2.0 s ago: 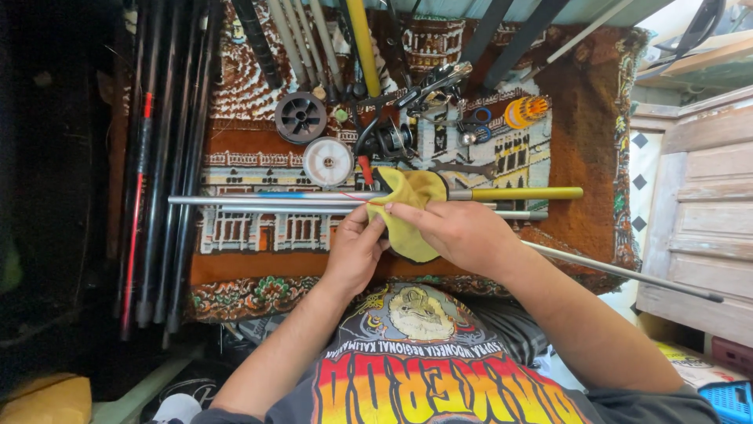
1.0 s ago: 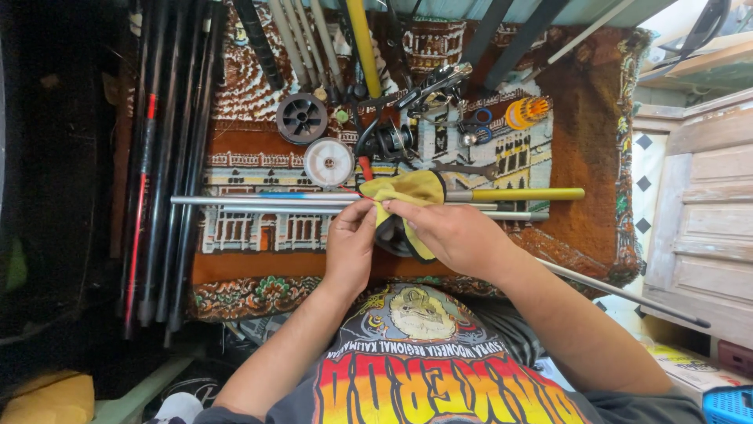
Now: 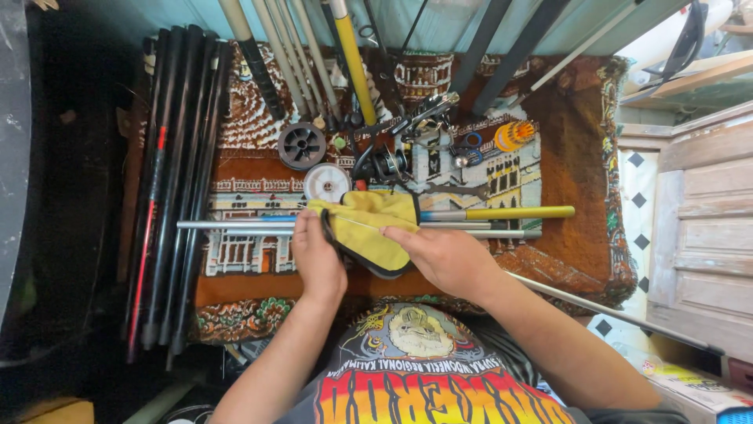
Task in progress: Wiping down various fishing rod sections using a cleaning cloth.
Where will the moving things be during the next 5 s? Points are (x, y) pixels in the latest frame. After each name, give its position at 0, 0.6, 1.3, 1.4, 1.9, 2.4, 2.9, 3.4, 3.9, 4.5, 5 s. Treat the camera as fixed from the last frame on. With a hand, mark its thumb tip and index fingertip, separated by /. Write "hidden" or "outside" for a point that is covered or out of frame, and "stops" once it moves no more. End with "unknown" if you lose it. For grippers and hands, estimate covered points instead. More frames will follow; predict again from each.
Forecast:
yellow cleaning cloth with dark trim: (371, 228) (392, 221) (379, 226) (394, 222) (395, 224) (391, 226) (383, 230) (391, 236) (398, 235) (389, 237) (385, 235)
left hand: (315, 214)/(321, 208) (357, 220)/(362, 215) (336, 213)/(338, 215) (364, 220)/(366, 224) (360, 224)/(362, 227) (353, 220)/(357, 223) (344, 215)/(349, 212) (353, 213)/(360, 210) (372, 215)/(378, 216) (357, 214)/(361, 213) (350, 212)/(356, 211)
right hand: (408, 248)/(379, 224) (402, 245)/(376, 221) (410, 248)/(379, 226) (407, 245)/(377, 225) (412, 246)/(379, 226) (417, 244)/(384, 224) (421, 244)/(389, 222) (424, 239)/(395, 221) (418, 245)/(396, 228) stops

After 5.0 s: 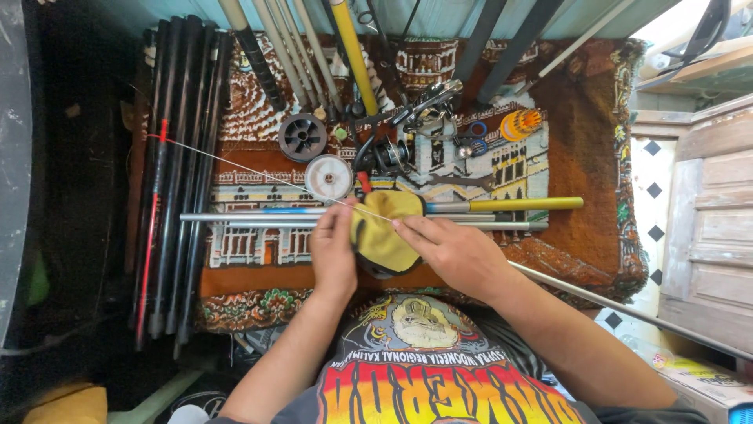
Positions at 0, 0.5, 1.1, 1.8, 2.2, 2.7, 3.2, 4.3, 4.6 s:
left hand: (349, 206)/(356, 205) (331, 204)/(332, 201) (338, 202)/(344, 199) (365, 213)/(368, 208) (371, 213)/(372, 209) (367, 221)/(371, 215) (388, 232)/(387, 218) (341, 210)/(348, 207) (360, 212)/(364, 209)
right hand: (420, 239)/(399, 224) (423, 242)/(402, 225) (417, 239)/(395, 223) (415, 242)/(395, 226) (413, 241)/(391, 225) (416, 234)/(393, 216) (411, 231)/(391, 217) (417, 239)/(388, 221) (408, 240)/(380, 223)

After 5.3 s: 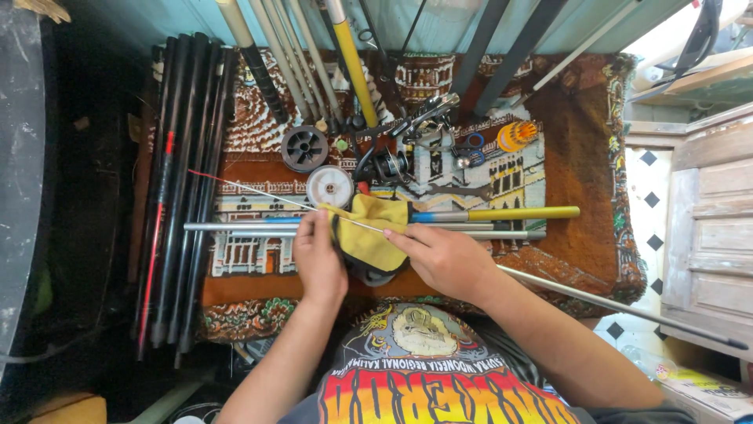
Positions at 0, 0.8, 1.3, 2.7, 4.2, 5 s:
yellow cleaning cloth with dark trim: (371, 234) (368, 235) (374, 236) (390, 238) (390, 238) (370, 238)
thin silver telescopic rod section with red tip: (508, 271) (506, 270) (504, 273) (498, 257) stops
left hand: (321, 211)/(327, 213) (316, 217)/(322, 224) (332, 218)/(335, 226) (360, 226)/(360, 233) (361, 221)/(363, 234) (323, 214)/(327, 226)

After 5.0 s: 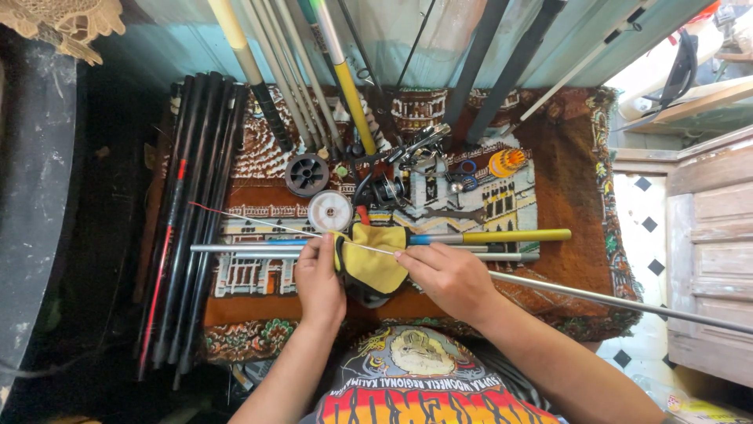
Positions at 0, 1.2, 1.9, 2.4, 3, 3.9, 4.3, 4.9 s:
yellow cleaning cloth with dark trim: (372, 258) (391, 261) (390, 263) (393, 260) (391, 265) (388, 259) stops
left hand: (328, 236)/(332, 246) (370, 241)/(371, 251) (373, 247)/(373, 256) (376, 255)/(380, 245) (381, 256)/(384, 243) (365, 248)/(367, 243) (363, 247)/(366, 243) (353, 249)/(355, 253)
right hand: (408, 262)/(399, 256) (403, 259)/(393, 253) (396, 260)/(388, 256) (395, 256)/(391, 248) (393, 258)/(377, 248) (391, 263)/(384, 259) (392, 265)/(382, 257) (404, 270)/(394, 263)

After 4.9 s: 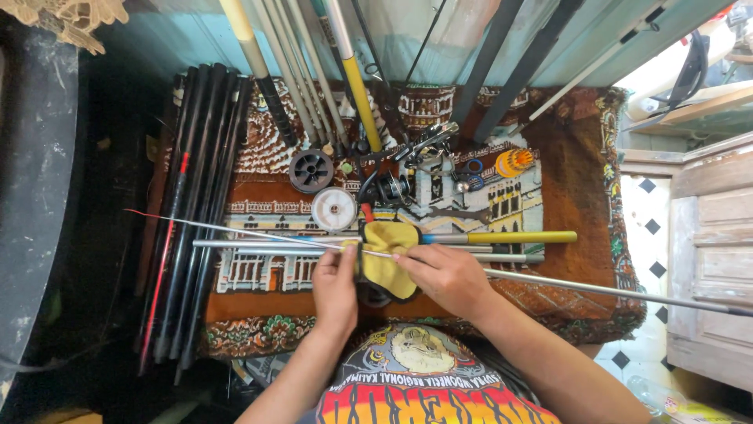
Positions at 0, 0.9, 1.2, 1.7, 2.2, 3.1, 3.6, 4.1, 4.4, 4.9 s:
thin silver telescopic rod section with red tip: (497, 273) (498, 277) (504, 275) (497, 279) (499, 279) (513, 277) (504, 273) (498, 268) (512, 268) (507, 269)
left hand: (356, 244)/(357, 248) (371, 246)/(371, 251) (354, 243)/(355, 251) (389, 251)/(387, 253) (381, 252)/(382, 250) (354, 248)/(356, 254) (363, 240)/(364, 249) (384, 240)/(384, 250) (351, 233)/(352, 240) (343, 231)/(347, 236)
right hand: (406, 266)/(396, 259) (408, 270)/(398, 261) (413, 266)/(407, 259) (406, 269)/(397, 260) (405, 272)/(394, 262) (420, 270)/(408, 259) (412, 262)/(400, 253) (405, 259)/(393, 248) (418, 256)/(406, 246) (414, 258)/(402, 246)

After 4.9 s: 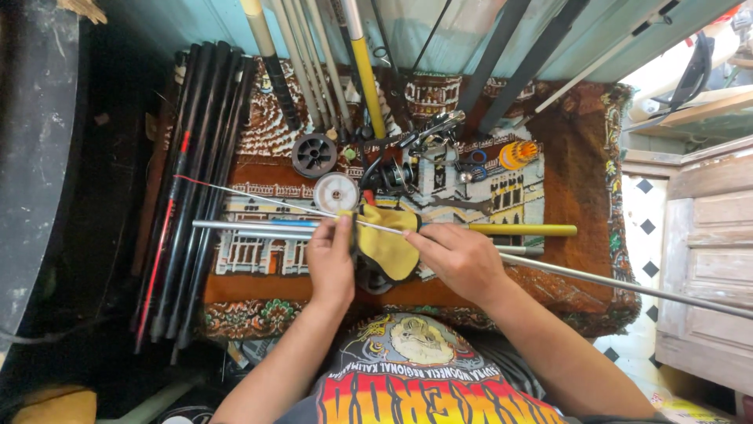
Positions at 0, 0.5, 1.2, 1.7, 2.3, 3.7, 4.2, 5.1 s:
yellow cleaning cloth with dark trim: (386, 240) (390, 241) (395, 246) (397, 251) (400, 252) (399, 247) (398, 241) (375, 240)
thin silver telescopic rod section with red tip: (512, 259) (504, 259) (502, 256) (508, 254) (508, 254) (501, 254) (494, 266) (500, 260)
left hand: (348, 215)/(352, 221) (362, 222)/(365, 227) (386, 237)/(383, 235) (392, 255)/(332, 206) (399, 261)/(374, 216) (393, 246)/(393, 226) (383, 241)/(389, 238) (329, 225)/(332, 220)
right hand: (419, 245)/(407, 233) (410, 245)/(399, 234) (409, 245)/(395, 236) (418, 233)/(403, 224) (415, 232)/(400, 223) (402, 236)/(395, 230) (395, 245)/(387, 238) (409, 249)/(402, 243)

